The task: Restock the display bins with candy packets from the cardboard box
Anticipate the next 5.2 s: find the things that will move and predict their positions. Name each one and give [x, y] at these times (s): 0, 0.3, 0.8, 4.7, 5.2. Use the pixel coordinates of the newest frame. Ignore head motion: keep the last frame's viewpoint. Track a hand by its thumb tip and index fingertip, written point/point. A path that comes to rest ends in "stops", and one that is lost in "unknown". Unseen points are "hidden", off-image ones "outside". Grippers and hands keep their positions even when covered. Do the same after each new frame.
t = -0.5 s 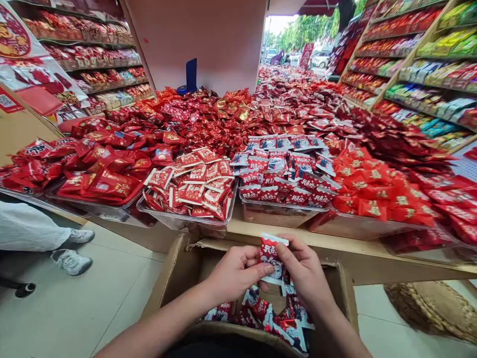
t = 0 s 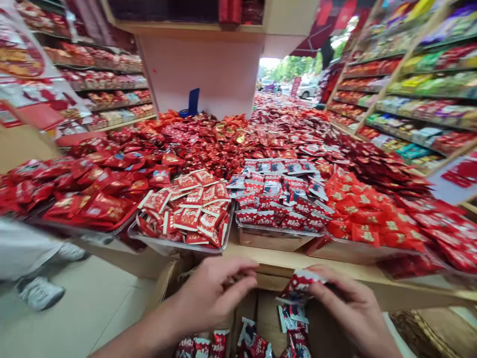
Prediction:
red and white candy packet: [300, 286] [333, 272] [354, 244] hidden hidden
left hand: [248, 282]/[257, 270] [243, 213]/[254, 208] [244, 191]/[245, 187] unknown
right hand: [302, 286]/[297, 277] [347, 271]/[341, 256] [365, 230]/[364, 221] unknown

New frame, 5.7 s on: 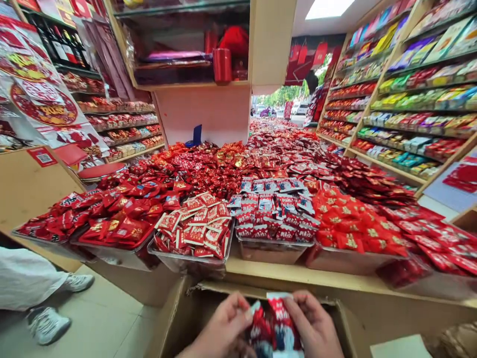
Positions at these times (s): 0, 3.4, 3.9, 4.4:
red and white candy packet: [259, 329] [258, 315] [260, 314] [269, 280]
left hand: [254, 324]/[246, 326] [259, 323]/[260, 305] [260, 322]/[259, 304] [269, 276]/[261, 256]

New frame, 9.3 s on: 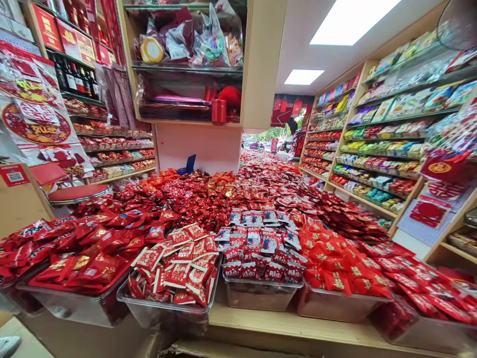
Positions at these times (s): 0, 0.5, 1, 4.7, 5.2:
red and white candy packet: hidden hidden hidden outside [256, 320]

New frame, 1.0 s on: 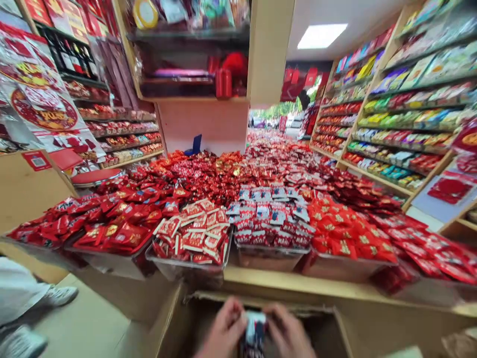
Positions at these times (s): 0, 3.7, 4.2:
red and white candy packet: hidden [250, 306] [265, 273]
left hand: [250, 318]/[244, 322] [251, 290]/[245, 285] [259, 268]/[252, 256]
right hand: [266, 318]/[262, 322] [256, 306]/[251, 268] [270, 271]/[272, 274]

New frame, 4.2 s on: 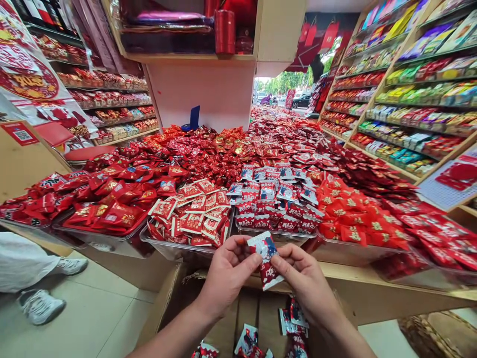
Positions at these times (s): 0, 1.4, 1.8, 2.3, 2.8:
red and white candy packet: [266, 261] [284, 177] [284, 179] [279, 168] [276, 167]
left hand: [260, 256]/[253, 242] [273, 186]/[270, 186] [278, 181]/[270, 179] [272, 177]/[272, 163] [274, 169]/[266, 171]
right hand: [273, 259]/[273, 261] [298, 184]/[294, 179] [297, 185]/[294, 183] [289, 170]/[285, 165] [282, 172]/[279, 164]

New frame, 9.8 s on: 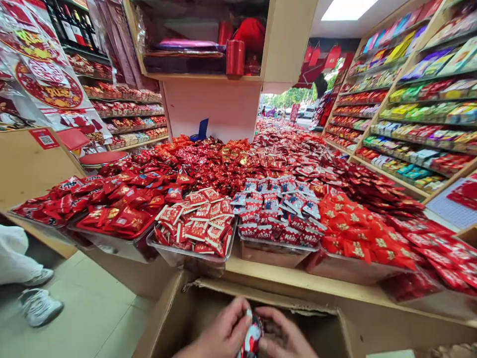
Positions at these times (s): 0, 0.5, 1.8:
red and white candy packet: [251, 337] [280, 291] [284, 218]
red and white candy packet: hidden [244, 321] [230, 314]
left hand: [255, 316]/[251, 322] [260, 279]/[259, 280] [245, 281]/[247, 263]
right hand: [261, 341]/[257, 311] [298, 283]/[299, 272] [287, 222]/[289, 219]

